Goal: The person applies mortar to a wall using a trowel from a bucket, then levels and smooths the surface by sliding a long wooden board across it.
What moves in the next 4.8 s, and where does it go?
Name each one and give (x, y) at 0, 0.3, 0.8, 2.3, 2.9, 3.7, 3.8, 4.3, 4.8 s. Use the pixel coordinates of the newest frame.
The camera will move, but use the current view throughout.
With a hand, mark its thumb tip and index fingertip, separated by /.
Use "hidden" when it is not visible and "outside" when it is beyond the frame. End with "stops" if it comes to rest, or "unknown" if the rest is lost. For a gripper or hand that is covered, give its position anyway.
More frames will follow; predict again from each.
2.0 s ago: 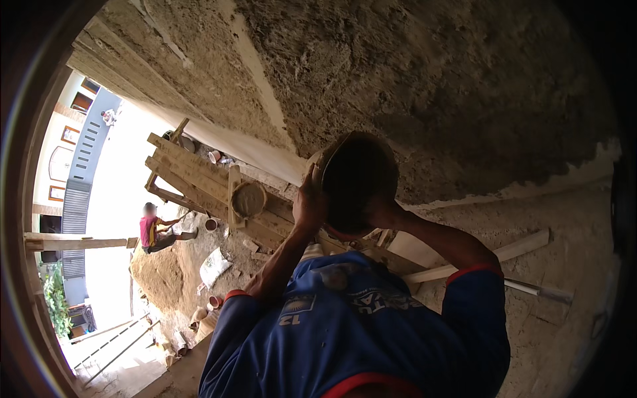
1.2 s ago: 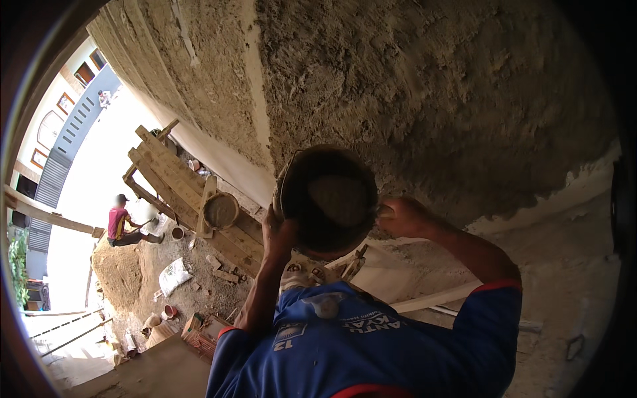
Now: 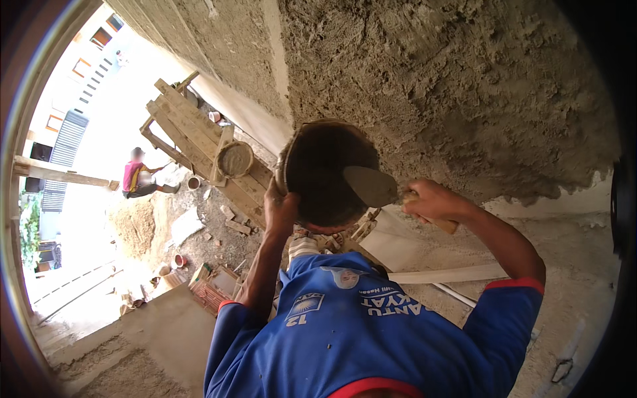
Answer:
mortar-stained dark bucket: (328, 175) (365, 177) (373, 173) (325, 168) (299, 179) (373, 184) (373, 181) (380, 189) (391, 188)
wooden-handled steel trowel: (383, 191) (372, 170) hidden (368, 170) (579, 89) hidden hidden hidden hidden
left hand: (294, 196)/(289, 174) (326, 194)/(321, 165) (330, 183)/(322, 149) (299, 185)/(291, 164) (276, 205)/(267, 188) (337, 197)/(332, 165) (334, 191)/(332, 163) (347, 185)/(338, 156) (359, 188)/(359, 151)
right hand: (410, 210)/(405, 192) (384, 195)/(380, 178) (433, 184)/(430, 167) (403, 195)/(405, 165) (587, 144)/(592, 123) (376, 204)/(376, 190) (379, 207)/(376, 193) (397, 218)/(396, 214) (410, 221)/(412, 215)

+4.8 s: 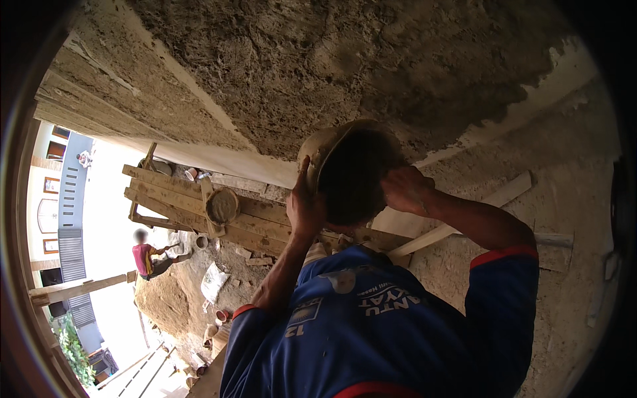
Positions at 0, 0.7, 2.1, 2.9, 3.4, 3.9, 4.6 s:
mortar-stained dark bucket: (351, 174) (355, 171) (316, 202) (290, 210) (293, 205) (294, 215) (293, 215)
wooden-handled steel trowel: hidden (355, 181) (444, 159) (445, 132) (433, 193) (502, 70) (429, 121)
left hand: (321, 189)/(305, 156) (320, 190)/(305, 164) (292, 226)/(281, 213) (265, 235)/(262, 231) (274, 228)/(265, 222) (271, 243)/(261, 233) (273, 242)/(262, 234)
right hand: (389, 193)/(390, 186) (379, 202)/(378, 187) (479, 184)/(476, 167) (469, 150)/(467, 136) (491, 193)/(485, 165) (524, 115)/(520, 97) (453, 141)/(453, 129)

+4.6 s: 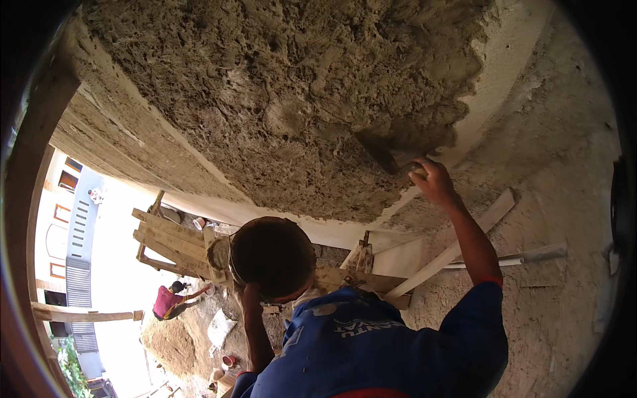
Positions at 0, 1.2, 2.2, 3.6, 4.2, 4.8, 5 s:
mortar-stained dark bucket: (273, 260) (270, 259) (266, 230) (212, 210) (204, 237) (217, 236) (211, 228)
wooden-handled steel trowel: (386, 161) (435, 106) hidden (233, 205) (171, 218) (247, 217) (232, 221)
left hand: (254, 283)/(246, 276) (251, 280)/(241, 271) (243, 251)/(226, 230) (202, 241)/(187, 224) (200, 266)/(189, 257) (212, 269)/(201, 256) (207, 263)/(196, 251)
right hand: (413, 176)/(412, 164) (469, 146)/(465, 120) (306, 209)/(288, 196) (256, 216)/(255, 199) (184, 193)/(187, 179) (273, 221)/(275, 211) (249, 238)/(252, 232)

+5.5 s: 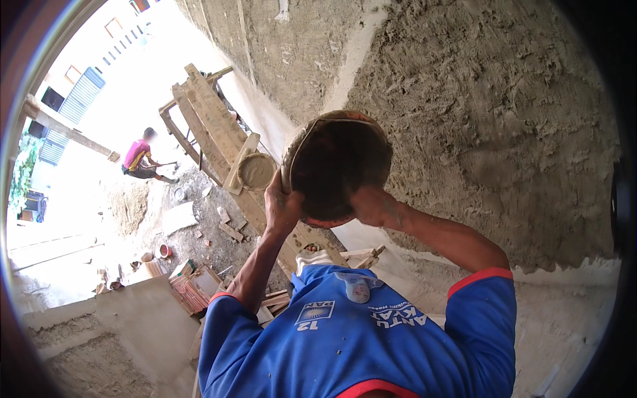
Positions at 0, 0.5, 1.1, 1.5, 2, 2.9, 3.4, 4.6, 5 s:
mortar-stained dark bucket: (337, 168) (349, 172) (360, 175) (354, 167) (360, 164) (284, 172) (268, 202) (271, 207) (274, 200)
wooden-handled steel trowel: hidden hidden hidden hidden (359, 171) (338, 161) (550, 26) (446, 89) (359, 99)
left hand: (297, 194)/(297, 170) (308, 195)/(308, 172) (325, 196)/(315, 158) (344, 204)/(335, 168) (322, 186)/(310, 149) (265, 202)/(256, 183) (249, 231)/(237, 216) (254, 237)/(242, 223) (258, 230)/(246, 214)
right hand: (360, 204)/(350, 188) (369, 200)/(362, 186) (394, 189)/(394, 186) (360, 218)/(361, 209) (377, 207)/(377, 192) (397, 187)/(394, 159) (562, 73)/(563, 67) (462, 117)/(467, 108) (422, 128)/(416, 103)

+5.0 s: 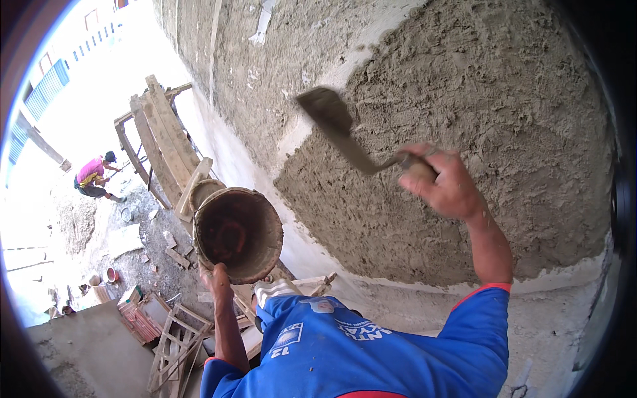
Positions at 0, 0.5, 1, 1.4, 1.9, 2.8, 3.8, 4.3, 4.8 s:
mortar-stained dark bucket: (238, 236) (233, 246) (269, 210) (287, 202) (310, 214) (324, 221) (317, 194) (320, 182) (315, 192)
wooden-handled steel trowel: (348, 147) (494, 88) (304, 230) (297, 196) (317, 228) hidden hidden hidden (334, 244)
left hand: (222, 267)/(209, 250) (216, 276)/(202, 259) (248, 248)/(236, 232) (255, 241)/(248, 216) (266, 235)/(264, 209) (284, 243)/(278, 215) (284, 233)/(269, 200) (306, 226)/(298, 194) (296, 220)/(283, 184)
right hand: (408, 180)/(403, 156) (491, 126)/(485, 121) (337, 262)/(327, 248) (305, 226)/(303, 206) (352, 225)/(338, 214) (351, 223)/(347, 208) (375, 205)/(374, 198) (333, 227)/(327, 214) (325, 235)/(321, 231)

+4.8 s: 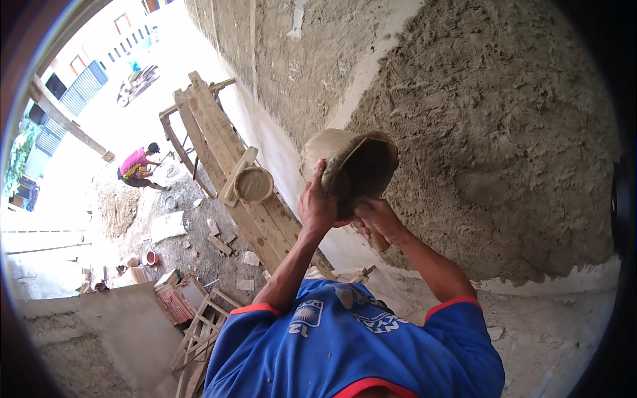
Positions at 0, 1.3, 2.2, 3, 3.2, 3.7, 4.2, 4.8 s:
mortar-stained dark bucket: (349, 169) (320, 182) (301, 202) (323, 201) (318, 201) (319, 192) (330, 170) (346, 168)
wooden-handled steel trowel: (366, 221) (552, 80) (419, 128) (492, 116) (507, 112) (502, 102) (364, 182) (353, 193)
left hand: (331, 196)/(319, 161) (290, 204)/(282, 184) (279, 229)/(269, 212) (295, 223)/(290, 205) (292, 225)/(287, 207) (293, 220)/(286, 205) (308, 208)/(298, 188) (307, 192)/(305, 170)
right hand: (357, 210)/(354, 208) (555, 108)/(557, 104) (431, 160)/(429, 152) (502, 148)/(506, 145) (507, 149)/(511, 143) (513, 135)/(514, 130) (383, 214)/(381, 205) (376, 200)/(367, 187)

